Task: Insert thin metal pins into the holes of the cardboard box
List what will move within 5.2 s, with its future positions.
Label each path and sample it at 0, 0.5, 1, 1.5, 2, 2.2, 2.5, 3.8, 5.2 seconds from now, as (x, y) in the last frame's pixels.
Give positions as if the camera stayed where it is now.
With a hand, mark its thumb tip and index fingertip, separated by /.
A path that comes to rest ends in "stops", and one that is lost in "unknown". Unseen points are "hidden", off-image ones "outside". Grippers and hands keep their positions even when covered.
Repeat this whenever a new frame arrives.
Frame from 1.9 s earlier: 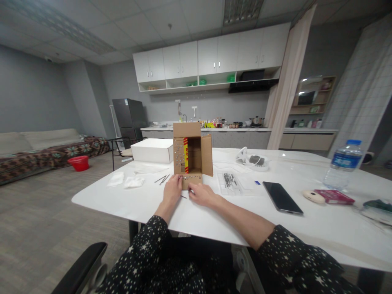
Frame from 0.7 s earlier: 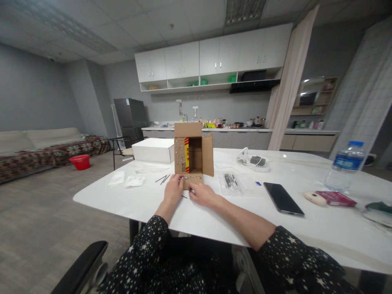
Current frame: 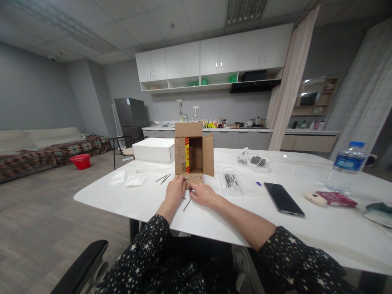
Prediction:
thin metal pin: (187, 205) (187, 205) (187, 205) (187, 205) (187, 205) (187, 205) (187, 205) (187, 205) (219, 219)
thin metal pin: (184, 198) (184, 198) (184, 198) (184, 198) hidden hidden hidden (179, 175) (181, 176)
left hand: (184, 181)/(186, 181) (185, 183)/(185, 182) (185, 180)/(184, 180) (185, 180)/(184, 180) (185, 190)/(188, 190) (186, 190)/(189, 190) (187, 190)/(190, 189) (177, 177)/(179, 175) (179, 180)/(182, 177)
right hand: (192, 192)/(190, 190) (192, 192)/(190, 190) (192, 192)/(191, 191) (192, 192)/(190, 189) (191, 192)/(189, 189) (191, 192)/(188, 189) (192, 191)/(189, 189) (192, 189)/(190, 190) (219, 219)/(219, 217)

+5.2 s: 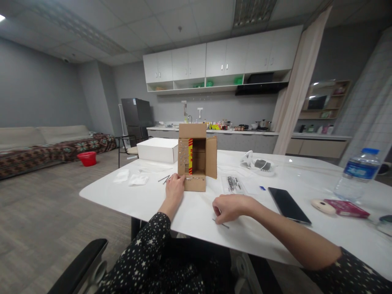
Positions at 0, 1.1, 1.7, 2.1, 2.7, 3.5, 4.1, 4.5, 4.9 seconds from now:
thin metal pin: (221, 223) (195, 177) (196, 176) (194, 177) (192, 176) (191, 176) (189, 177) (189, 178) hidden
right hand: (221, 223)/(221, 220) (197, 179)/(195, 180) (197, 177)/(194, 176) (197, 176)/(193, 176) (194, 178)/(189, 178) (194, 178)/(188, 174) (194, 180)/(187, 178) (193, 184)/(188, 179) (191, 200)/(191, 201)

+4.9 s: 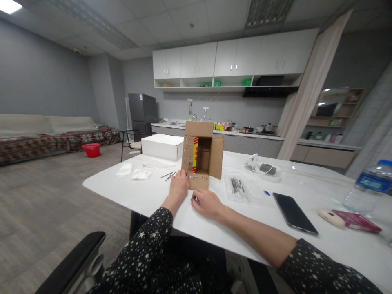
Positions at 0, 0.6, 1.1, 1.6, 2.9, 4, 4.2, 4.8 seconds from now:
thin metal pin: hidden (188, 172) (195, 182) hidden hidden hidden hidden hidden
left hand: (186, 176)/(187, 176) (188, 173)/(187, 174) (196, 183)/(197, 183) (199, 188)/(201, 188) (188, 178)/(189, 174) (188, 177)/(189, 176) stops

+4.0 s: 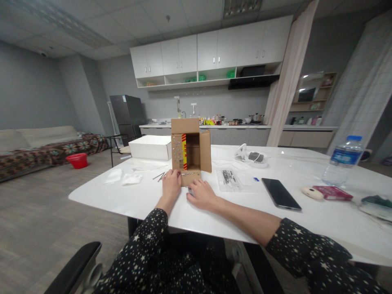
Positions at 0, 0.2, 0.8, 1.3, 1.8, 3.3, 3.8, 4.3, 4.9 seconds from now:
left hand: (179, 175)/(180, 174) (179, 176)/(180, 175) (181, 175)/(181, 175) (181, 172)/(181, 173) (187, 177)/(188, 176) (190, 177)/(187, 178) (190, 178)/(188, 180) (191, 180)/(188, 183) (187, 176)/(187, 177)

